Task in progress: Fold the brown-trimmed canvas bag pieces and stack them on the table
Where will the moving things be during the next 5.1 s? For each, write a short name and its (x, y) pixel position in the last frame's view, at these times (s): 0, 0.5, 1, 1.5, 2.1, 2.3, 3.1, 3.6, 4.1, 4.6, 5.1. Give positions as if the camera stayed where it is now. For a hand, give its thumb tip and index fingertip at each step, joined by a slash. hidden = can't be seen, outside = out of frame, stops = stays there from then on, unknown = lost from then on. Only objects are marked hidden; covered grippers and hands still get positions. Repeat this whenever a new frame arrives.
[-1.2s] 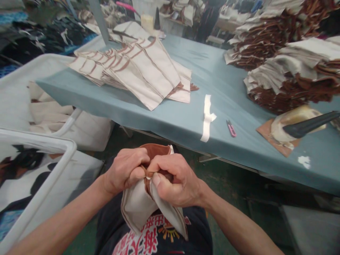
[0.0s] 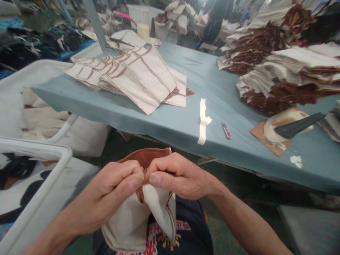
brown-trimmed canvas bag piece: (141, 200) (141, 206) (139, 202) (157, 204) (155, 203) (157, 206) (155, 194) (151, 200) (149, 199) (147, 191) (147, 188)
left hand: (142, 173)/(134, 200) (146, 177)/(131, 197) (104, 180)/(92, 204) (128, 175)/(141, 177) (143, 177)/(142, 197) (147, 175)/(141, 196) (146, 170)/(144, 191) (141, 177)/(139, 193) (141, 176)/(142, 192) (140, 179)/(142, 192) (140, 173)/(143, 187)
right hand: (145, 184)/(156, 191) (146, 179)/(158, 190) (161, 169)/(167, 172) (143, 196)/(156, 192) (147, 184)/(155, 179) (148, 190)/(155, 173) (160, 174)/(159, 183) (154, 179)/(156, 190) (149, 183)/(151, 185) (152, 173)/(149, 184) (153, 172)/(150, 179)

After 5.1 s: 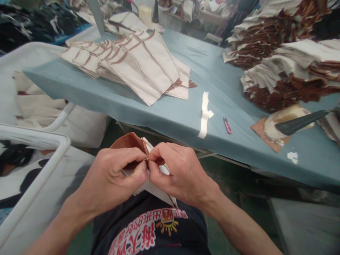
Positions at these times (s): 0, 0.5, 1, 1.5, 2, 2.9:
brown-trimmed canvas bag piece: (148, 176) (152, 178) (154, 184) (150, 178) (145, 171) (139, 171)
left hand: (141, 161)/(144, 175) (144, 166)/(151, 176) (148, 167)/(149, 185) (149, 159)/(149, 171) (148, 160)/(146, 175) (147, 166)/(142, 179)
right hand: (154, 160)/(151, 168) (154, 164)/(156, 167) (153, 170)/(157, 163) (152, 168)/(157, 163) (150, 174)/(152, 168) (140, 175)/(151, 177)

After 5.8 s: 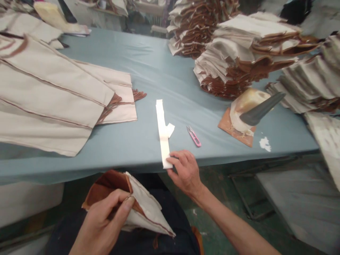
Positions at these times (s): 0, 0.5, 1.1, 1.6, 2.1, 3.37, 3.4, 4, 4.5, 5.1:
brown-trimmed canvas bag piece: (133, 203) (128, 209) (140, 201) (146, 197) (146, 197) (146, 197) (146, 197) outside outside outside
white fabric tape strip: (163, 135) (163, 135) (163, 135) (164, 136) (164, 128) (140, 80) (138, 83) (81, 223) outside outside
left hand: (136, 197)/(133, 214) (128, 211)/(127, 218) (148, 180)/(144, 184) (163, 164)/(163, 156) (161, 163)/(164, 158) (161, 163)/(167, 157) (161, 163)/(166, 157) outside/(119, 208) unknown
right hand: (170, 163)/(166, 161) (172, 167)/(167, 161) (171, 155)/(175, 162) (168, 155)/(176, 159) (166, 110)/(173, 113) (133, 72)/(137, 73) (131, 75)/(135, 77) unknown

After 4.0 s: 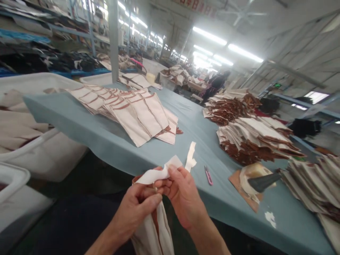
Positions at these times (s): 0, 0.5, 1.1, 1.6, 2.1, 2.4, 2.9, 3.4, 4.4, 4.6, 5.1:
brown-trimmed canvas bag piece: (153, 223) (125, 242) (101, 239) (96, 237) (106, 239) outside outside (108, 235) (104, 240) (104, 240) (103, 243)
white fabric tape strip: (159, 173) (125, 190) (115, 223) (113, 221) (136, 203) (117, 228) (108, 245) (126, 241) (122, 242) (122, 240) (119, 237)
left hand: (166, 195)/(170, 181) (113, 185)/(119, 186) (131, 231)/(144, 233) (129, 238)/(137, 254) (110, 217)/(107, 241) (81, 226)/outside (78, 252)/outside (110, 223)/(101, 253) unknown
right hand: (170, 163)/(163, 169) (147, 189)/(140, 189) (125, 224)/(124, 224) (104, 224)/(104, 232) (132, 202)/(132, 210) (114, 225)/(115, 239) (104, 244)/outside (121, 239)/(125, 253) (119, 233)/(122, 249) (120, 232)/(123, 248) (116, 231)/(121, 246)

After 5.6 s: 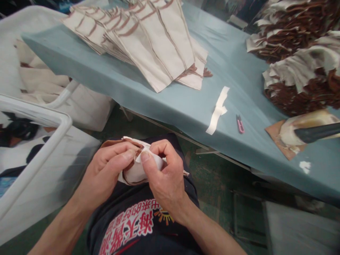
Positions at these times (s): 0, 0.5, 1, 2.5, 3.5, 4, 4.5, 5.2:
brown-trimmed canvas bag piece: (137, 164) (138, 161) (131, 160) (149, 176) (156, 195) (153, 188) (155, 188) (163, 189)
white fabric tape strip: (149, 159) (153, 160) (154, 169) (163, 203) (153, 217) (158, 216) (158, 215) (165, 222)
left hand: (135, 151)/(136, 167) (140, 158)/(143, 164) (142, 160)/(150, 165) (135, 159)/(144, 170) (131, 169)/(150, 171) (138, 166)/(147, 167) (142, 162)/(143, 176) (161, 160)/(145, 184)
right hand: (143, 153)/(150, 161) (146, 154)/(154, 162) (149, 155)/(153, 161) (154, 162)/(162, 162) (143, 185)/(150, 177) (159, 178)/(158, 181) (163, 176)/(160, 180) (169, 173)/(169, 178)

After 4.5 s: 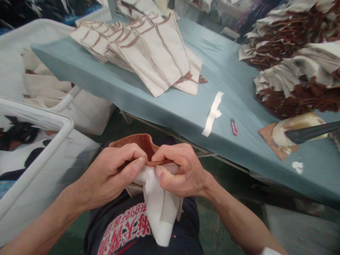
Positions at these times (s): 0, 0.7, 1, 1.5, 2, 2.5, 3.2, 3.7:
brown-trimmed canvas bag piece: (152, 183) (159, 182) (161, 185) (159, 188) (151, 189) (153, 188) (148, 188) (146, 192)
white fabric tape strip: (155, 207) (160, 211) (162, 212) (156, 212) (146, 215) (148, 213) (148, 212) (146, 217)
left hand: (140, 160)/(141, 173) (157, 156)/(143, 178) (161, 158)/(133, 180) (153, 161)/(132, 182) (146, 169)/(133, 185) (147, 171)/(134, 188) (145, 171)/(136, 185) (141, 177)/(133, 195)
right hand: (159, 171)/(157, 175) (165, 169)/(165, 174) (161, 178)/(167, 178) (148, 167)/(170, 174) (149, 169)/(162, 183) (138, 164)/(162, 179) (155, 171)/(158, 182) (161, 179)/(150, 189)

